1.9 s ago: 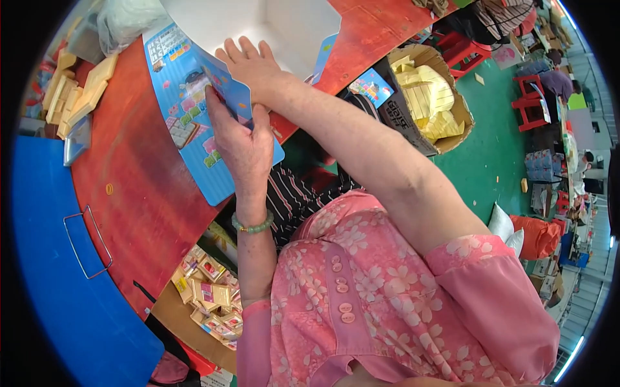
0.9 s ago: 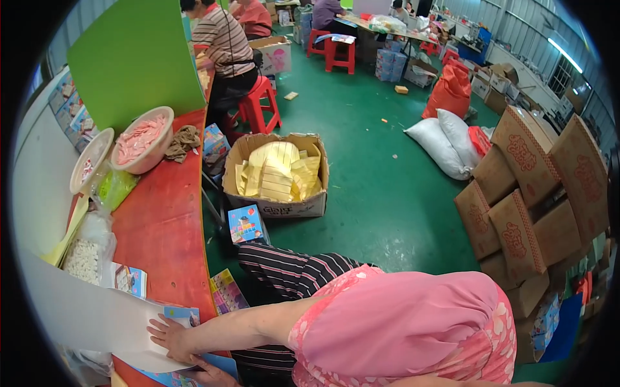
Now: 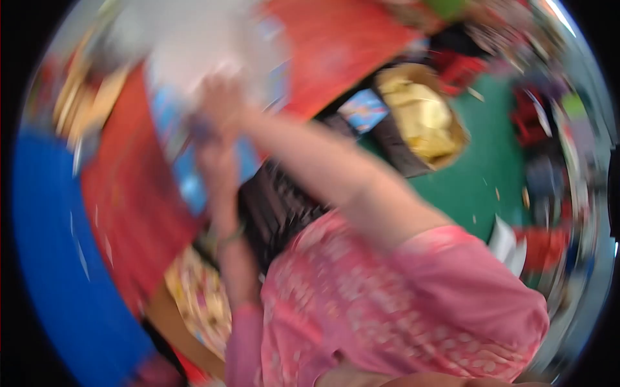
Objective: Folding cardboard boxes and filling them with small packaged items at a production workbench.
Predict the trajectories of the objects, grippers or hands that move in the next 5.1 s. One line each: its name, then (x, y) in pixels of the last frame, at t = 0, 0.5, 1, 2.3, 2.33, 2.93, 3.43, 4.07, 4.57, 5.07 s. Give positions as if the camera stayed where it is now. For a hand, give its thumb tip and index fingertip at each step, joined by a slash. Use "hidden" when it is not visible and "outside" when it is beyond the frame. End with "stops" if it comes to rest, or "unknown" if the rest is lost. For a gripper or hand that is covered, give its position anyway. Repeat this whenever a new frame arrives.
blue printed cardboard display box: (213, 87) (239, 58) (249, 38) (239, 76) stops
cream candy pack with blue band: hidden (199, 283) (199, 283) (205, 261) (204, 262) (189, 321) (210, 303) (231, 287) (245, 275) (249, 261)
left hand: (231, 121)/(218, 105) (250, 274)/(232, 274) (212, 286)/(198, 304) (215, 245)/(213, 249) (214, 245)/(212, 249) (201, 297)/(193, 292) (232, 277)/(216, 273) (238, 269)/(231, 267) (248, 260)/(242, 258) (251, 255)/(246, 250)
right hand: (203, 96)/(207, 72) (218, 86)/(212, 74) (243, 44)/(234, 36) (300, 153)/(293, 157) (297, 160)/(291, 163) (238, 273)/(218, 253) (229, 261)/(217, 252) (233, 253)/(229, 247) (234, 242)/(234, 244) (232, 230)/(230, 232)

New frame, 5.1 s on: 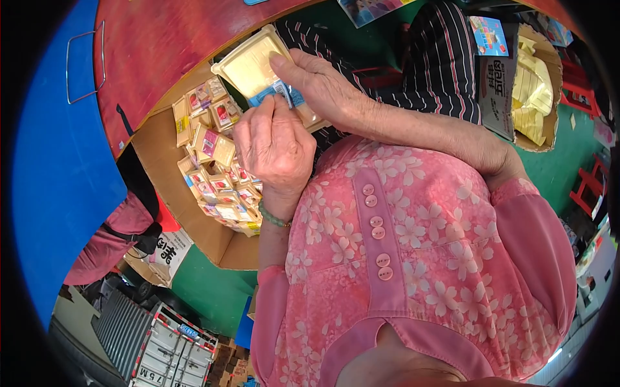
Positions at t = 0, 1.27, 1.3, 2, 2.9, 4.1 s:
cream candy pack with blue band: (266, 82) (267, 86) (266, 85) (287, 89) (266, 112) (282, 109)
bunch of candy packs with purple and blue bands: hidden hidden hidden hidden (219, 208) (238, 206)
left hand: (280, 104)/(277, 95) (253, 110)/(242, 98) (249, 110)/(240, 99) (302, 94)/(306, 92) (210, 193)/(205, 206) (257, 203)/(225, 206)
right hand: (271, 67)/(267, 71) (265, 70)/(261, 59) (263, 74)/(259, 62) (286, 82)/(282, 77) (259, 116)/(249, 104) (275, 110)/(267, 99)

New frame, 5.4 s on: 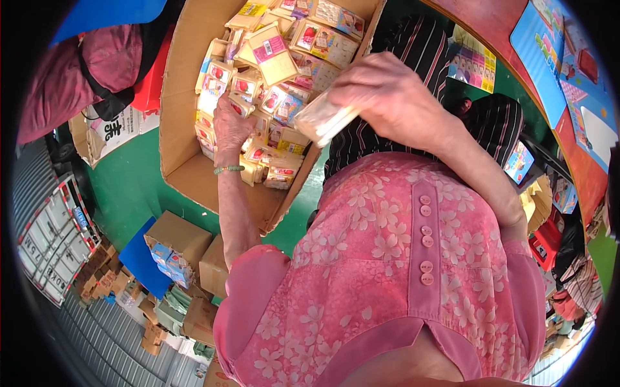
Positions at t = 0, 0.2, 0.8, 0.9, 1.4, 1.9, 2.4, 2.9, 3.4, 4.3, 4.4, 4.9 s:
cream candy pack with blue band: (329, 114) (303, 90) (309, 98) (314, 99) (344, 135) (363, 154) (381, 156) (400, 165) (403, 153) (404, 137) (404, 139) (411, 134)
bunch of candy packs with purple and blue bands: (239, 102) (235, 110) (248, 106) (266, 108) (307, 120) (332, 140) (356, 140) (370, 142) (380, 126) (388, 115) (391, 115) (403, 107)
left hand: (253, 115)/(229, 92) (256, 121)/(226, 101) (254, 110)/(247, 79) (269, 112)/(271, 82) (315, 131)/(307, 90) (351, 177)/(346, 91) (363, 169)/(378, 102) (394, 87)/(411, 88) (385, 97)/(401, 108) (373, 167)/(398, 121) (374, 167)/(400, 118) (385, 161)/(407, 106)
right hand: (354, 103)/(337, 92) (332, 86)/(312, 72) (332, 107)/(314, 95) (335, 117)/(320, 107) (352, 156)/(341, 148) (361, 146)/(363, 110) (386, 165)/(387, 105) (397, 173)/(407, 132) (402, 163)/(418, 120) (399, 153)/(417, 89) (406, 155)/(417, 92) (437, 106)/(416, 93)

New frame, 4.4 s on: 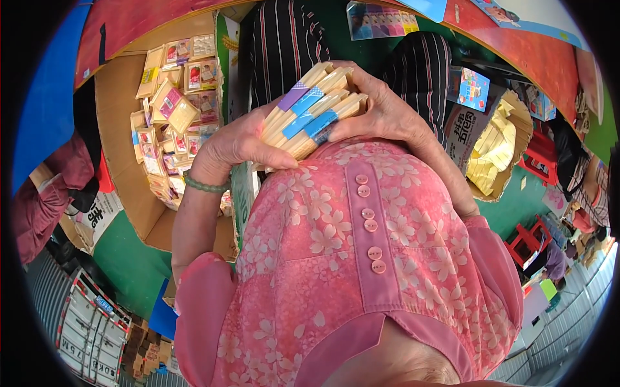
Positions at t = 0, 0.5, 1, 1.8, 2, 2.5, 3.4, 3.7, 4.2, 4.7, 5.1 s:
cream candy pack with blue band: (322, 124) (327, 116) (358, 100) (347, 82) hidden hidden hidden hidden hidden hidden hidden
bunch of candy packs with purple and blue bands: (300, 106) (309, 93) (332, 88) (304, 67) (308, 63) (320, 85) (325, 85) (326, 84) (327, 81) (283, 75) (272, 71)
cream candy pack with pink band: (175, 106) (175, 106) (175, 106) (175, 106) (175, 106) (175, 106) (174, 99) (180, 96) (186, 87) (160, 130) (200, 113)
left hand: (295, 167)/(315, 104) (305, 156)/(316, 90) (342, 121)/(314, 63) (299, 68)/(312, 60) (314, 65)/(309, 55) (248, 67)/(242, 43) (190, 97)/(157, 108) (186, 95)/(170, 107) (188, 84)/(179, 83) (153, 128)/(153, 101) (176, 121)/(207, 72)
right hand: (330, 139)/(318, 71) (333, 77)/(323, 71) (346, 62)/(330, 40) (349, 42)/(328, 30) (327, 52)/(312, 45) (317, 100)/(314, 60) (321, 90)/(317, 64) (320, 89)/(318, 62) (320, 88)/(321, 56) (271, 89)/(280, 48) (257, 89)/(270, 44)

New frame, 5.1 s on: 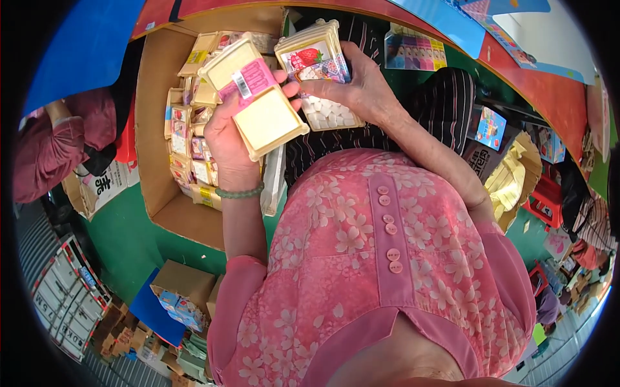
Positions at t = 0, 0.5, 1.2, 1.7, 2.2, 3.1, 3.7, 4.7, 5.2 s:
blue printed cardboard display box: (509, 29) (509, 29) (509, 29) (509, 29) (509, 29) (509, 29) (509, 29) (500, 1) outside
bunch of candy packs with purple and blue bands: (320, 77) (330, 74) (339, 70) (356, 67) (364, 76) (346, 84) (349, 64) hidden outside
cream candy pack with pink band: (253, 96) (287, 90) (316, 87) (334, 82) (346, 93) (345, 113) (343, 102) hidden hidden
left hand: (228, 96)/(264, 63) (254, 75)/(291, 62) (305, 61)/(317, 49) (318, 63)/(326, 52) (322, 72)/(331, 61) (325, 98)/(344, 95) (309, 92)/(323, 68) unknown
right hand: (305, 89)/(321, 54) (317, 85)/(344, 54) (329, 82)/(357, 60) (340, 72)/(362, 59) (349, 82)/(360, 66) (348, 116)/(370, 70) (354, 123)/(382, 49) unknown

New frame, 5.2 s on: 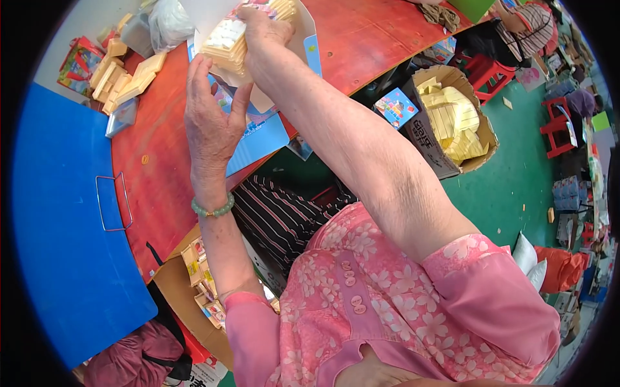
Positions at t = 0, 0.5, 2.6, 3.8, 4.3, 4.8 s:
blue printed cardboard display box: (252, 77) (258, 64) (258, 75) (249, 98) (221, 143) (221, 143)
bunch of candy packs with purple and blue bands: (237, 48) (256, 57) (260, 58) hidden hidden hidden
cream candy pack with pink band: (237, 26) (259, 42) (256, 47) hidden hidden hidden
left hand: (252, 83)/(210, 58) (202, 61)/(192, 44) (191, 47)/(220, 40) (199, 47)/(223, 40) (164, 115)/(171, 119) (246, 313)/(244, 316)
right hand: (245, 15)/(261, 23) (257, 24)/(251, 33) (254, 57)/(263, 63) (249, 54)/(248, 52) (273, 37)/(267, 26) (235, 111)/(220, 104)

